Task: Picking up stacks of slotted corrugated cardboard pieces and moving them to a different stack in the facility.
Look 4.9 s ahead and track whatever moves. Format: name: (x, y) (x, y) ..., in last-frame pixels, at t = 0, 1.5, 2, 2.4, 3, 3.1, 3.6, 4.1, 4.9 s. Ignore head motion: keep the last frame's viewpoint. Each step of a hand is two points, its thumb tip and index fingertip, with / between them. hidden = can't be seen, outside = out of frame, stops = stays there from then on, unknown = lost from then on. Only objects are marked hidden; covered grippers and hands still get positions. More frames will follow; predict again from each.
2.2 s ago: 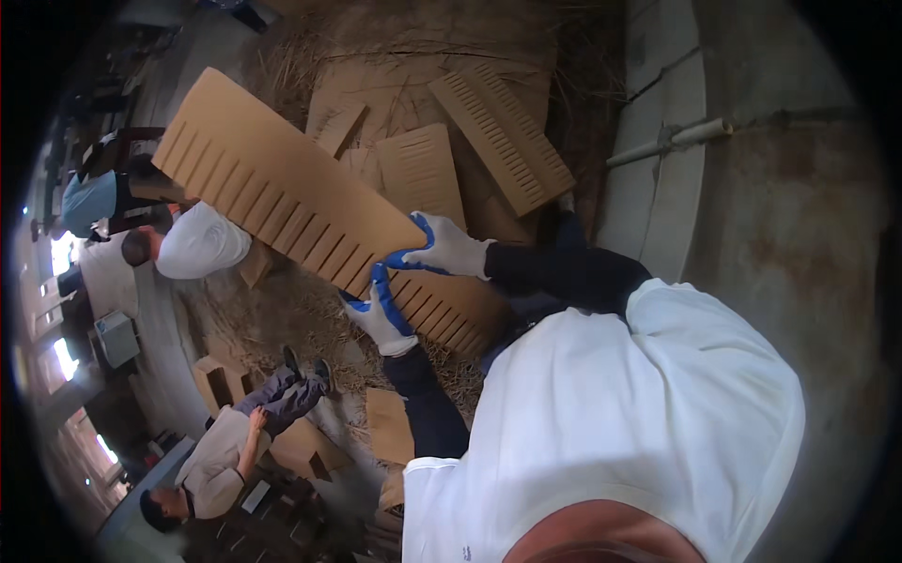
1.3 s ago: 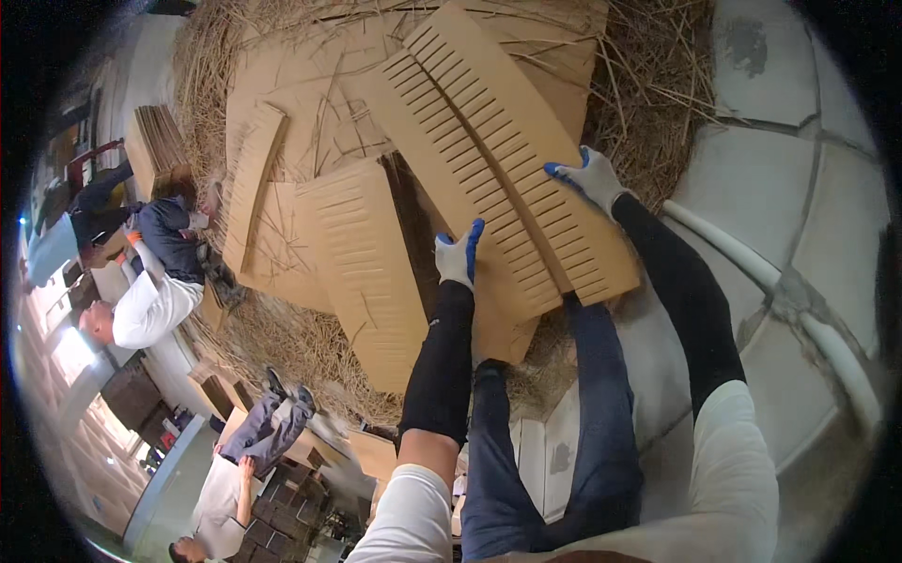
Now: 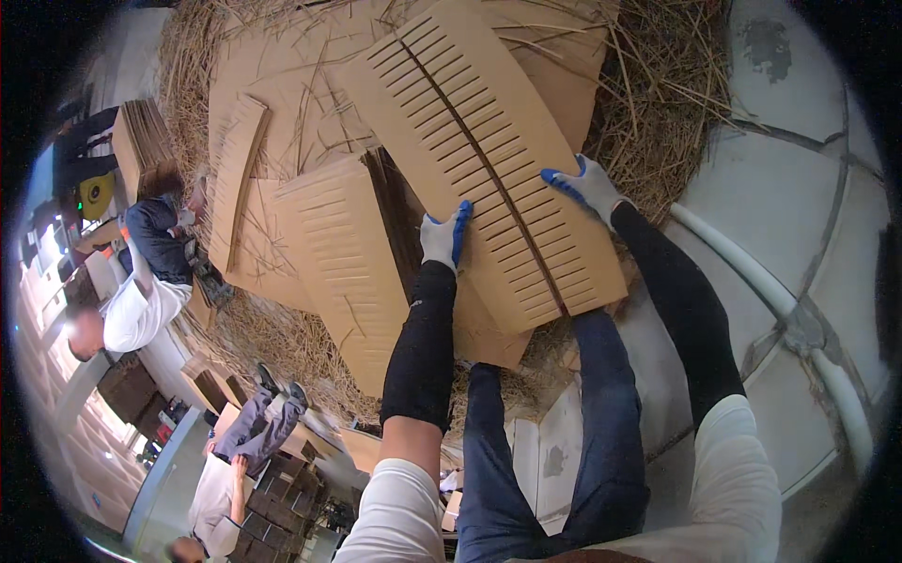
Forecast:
stack of comb-shaped slotted cardboard pieces: (485, 160) (483, 168) (486, 172) (498, 191) (490, 182) stops
left hand: (462, 206)/(447, 206) (463, 208)/(449, 209) (460, 208)/(449, 208) (475, 230)/(468, 226) (551, 266)/(541, 218) (558, 269)/(556, 223) (557, 267)/(559, 225) (557, 265)/(559, 223) (395, 408)/(390, 412)
right hand: (550, 174)/(566, 159) (536, 181)/(568, 154) (538, 180)/(572, 153) (553, 197)/(573, 174) (516, 160)/(513, 138) (510, 157)/(508, 138) (505, 151)/(504, 142) (505, 153)/(506, 147) (497, 355)/(512, 334)

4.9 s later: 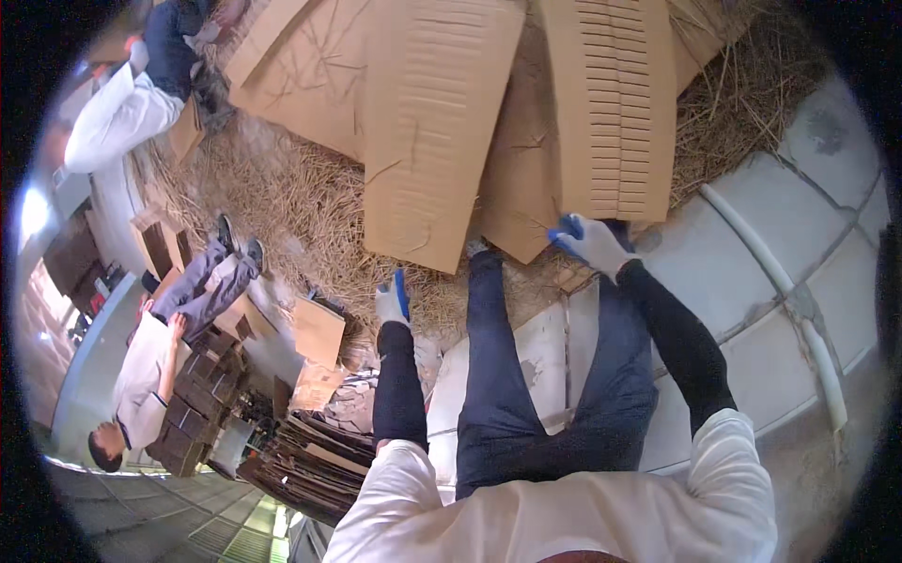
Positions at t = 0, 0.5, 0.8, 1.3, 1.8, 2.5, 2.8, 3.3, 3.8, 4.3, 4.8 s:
stack of wide die-cut cardboard sheets: (431, 124) (423, 137) (422, 139) (423, 160) (315, 162) (314, 350) (285, 407) (315, 378) (359, 352) (322, 380) (222, 551)
left hand: (399, 267)/(384, 273) (400, 157)/(379, 146) (397, 161)/(375, 151) (390, 167)/(388, 160) (349, 253)/(314, 230) (314, 330)/(291, 297) (296, 373)/(256, 331) (323, 352)/(286, 320) (315, 371)/(268, 336) (291, 433)/(239, 408) outside/(182, 555)
right hand: (556, 227)/(566, 216) (466, 123)/(492, 123) (461, 130)/(485, 128) (481, 124)/(491, 125) (428, 137)/(438, 92) (378, 312)/(351, 242) (338, 372)/(294, 291) (370, 351)/(341, 274) (482, 270)/(474, 231) (497, 303)/(503, 244) (334, 508)/(286, 458)

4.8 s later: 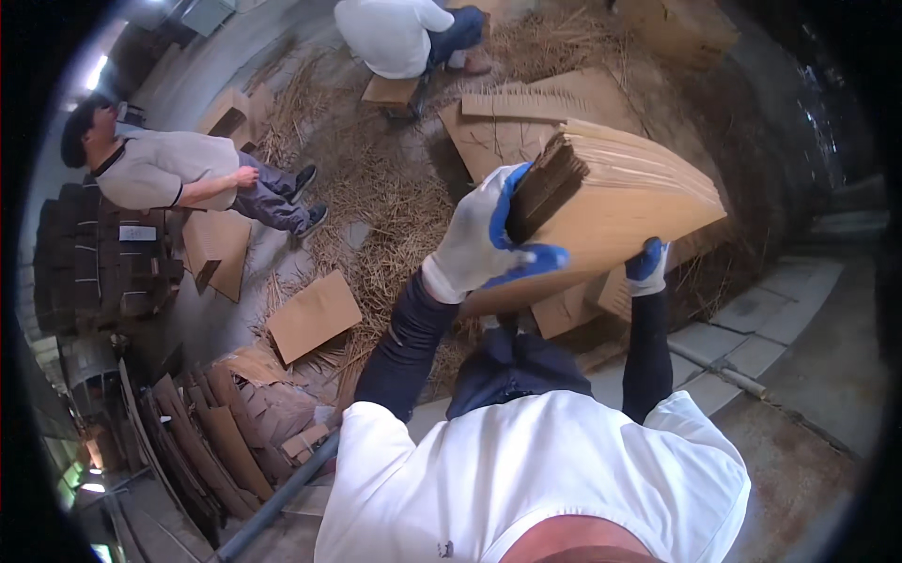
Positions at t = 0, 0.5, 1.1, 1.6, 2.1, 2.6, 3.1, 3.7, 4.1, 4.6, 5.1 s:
stack of wide die-cut cardboard sheets: (599, 208) (593, 257) (541, 277) (537, 273) (539, 274) (619, 205) (606, 191) (607, 185) (604, 188) (616, 203) (632, 209)
left hand: (557, 252)/(533, 165) (483, 265)/(514, 216) (292, 201)/(328, 188) (328, 333)/(330, 310) (248, 262)/(245, 225) (309, 320)/(306, 314) (414, 259)/(423, 239) (349, 305)/(318, 270) (407, 273)/(388, 234) (406, 284)/(420, 268) (374, 326)/(368, 307)
right hand: (647, 236)/(652, 212) (641, 281)/(652, 247) (607, 322)/(631, 281) (605, 313)/(622, 274) (614, 311)/(636, 269) (701, 267)/(715, 230) (704, 254)/(705, 204) (705, 239)/(713, 191) (718, 239)/(717, 183) (723, 272)/(732, 201) (735, 266)/(738, 217)

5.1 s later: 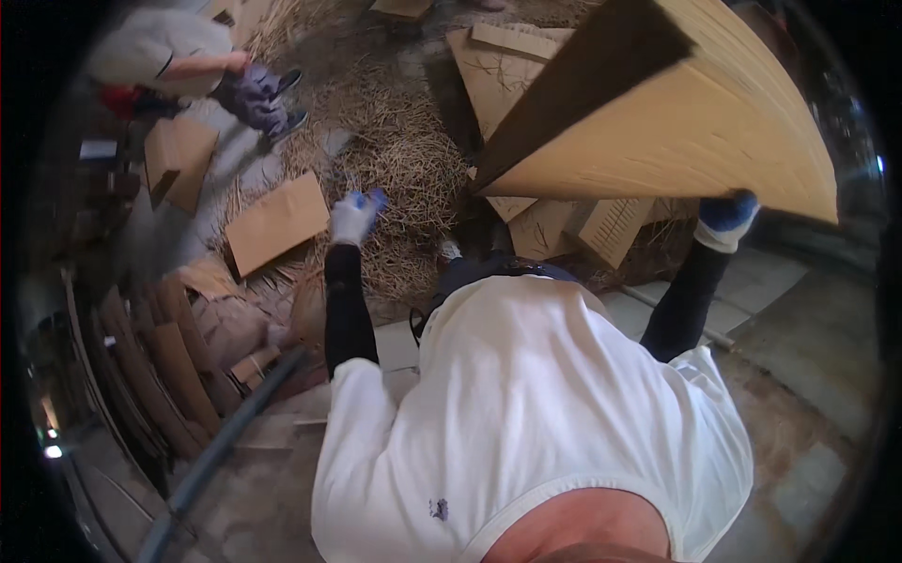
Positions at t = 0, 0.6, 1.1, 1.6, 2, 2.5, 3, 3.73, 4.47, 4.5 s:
stack of wide die-cut cardboard sheets: (669, 120) (574, 146) (547, 174) (500, 177) (531, 167) (491, 178) (483, 167) (553, 99) (543, 36) (541, 36)
left hand: (367, 207)/(360, 189) (492, 165)/(484, 128) (495, 152)/(496, 148) (472, 154)/(469, 147) (465, 157)/(461, 151) (446, 148)/(443, 143) (434, 144)/(436, 141) (517, 102)/(512, 94) (454, 72)/(450, 44) (452, 74)/(447, 47)
right hand: (755, 181)/(754, 151) (642, 170)/(643, 136) (594, 178)/(614, 152) (577, 207)/(609, 195) (577, 185)/(605, 170) (557, 198)/(573, 186) (552, 191)/(560, 180) (583, 161)/(594, 145) (611, 61)/(608, 51) (610, 59)/(607, 49)

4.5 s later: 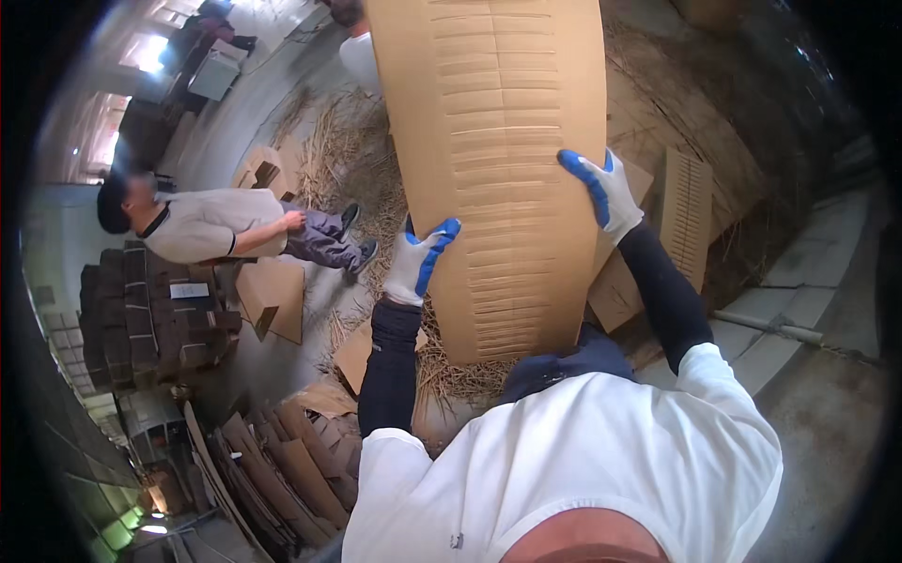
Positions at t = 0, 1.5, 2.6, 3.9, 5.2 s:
stack of wide die-cut cardboard sheets: (503, 162) (497, 201) (546, 142) (481, 192) (486, 244)
left hand: (450, 232)/(439, 204) (453, 292)/(411, 251) (516, 250)/(446, 225) (391, 263)/(386, 202) (364, 282)/(332, 246)
right hand: (566, 155)/(565, 137) (577, 245)/(571, 200) (595, 215)/(604, 181) (610, 229)/(571, 146) (606, 282)/(599, 198)

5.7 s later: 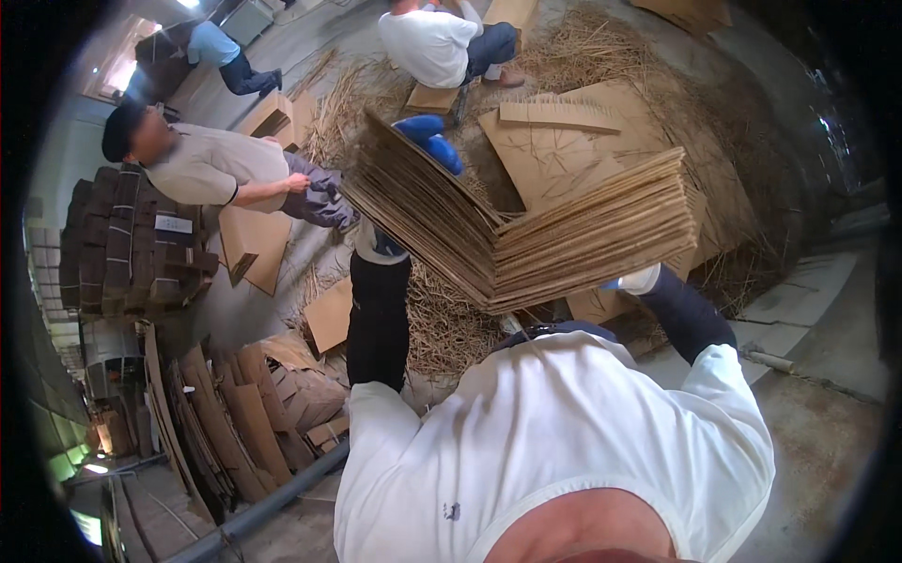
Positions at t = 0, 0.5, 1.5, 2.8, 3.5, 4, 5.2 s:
stack of wide die-cut cardboard sheets: (507, 253) (517, 171) (516, 186) (485, 137) (478, 161) (500, 163) (509, 164)
left hand: (371, 161)/(431, 122) (382, 161)/(389, 132) (401, 223)/(354, 187) (441, 227)/(422, 198) (410, 197)/(395, 176) (430, 211)/(405, 177) (440, 216)/(436, 188)
right hand: (583, 280)/(572, 225) (606, 198)/(603, 155) (620, 233)/(613, 157) (646, 12)/outside (569, 223)/(568, 170) (579, 199)/(581, 165) (592, 188)/(580, 149)

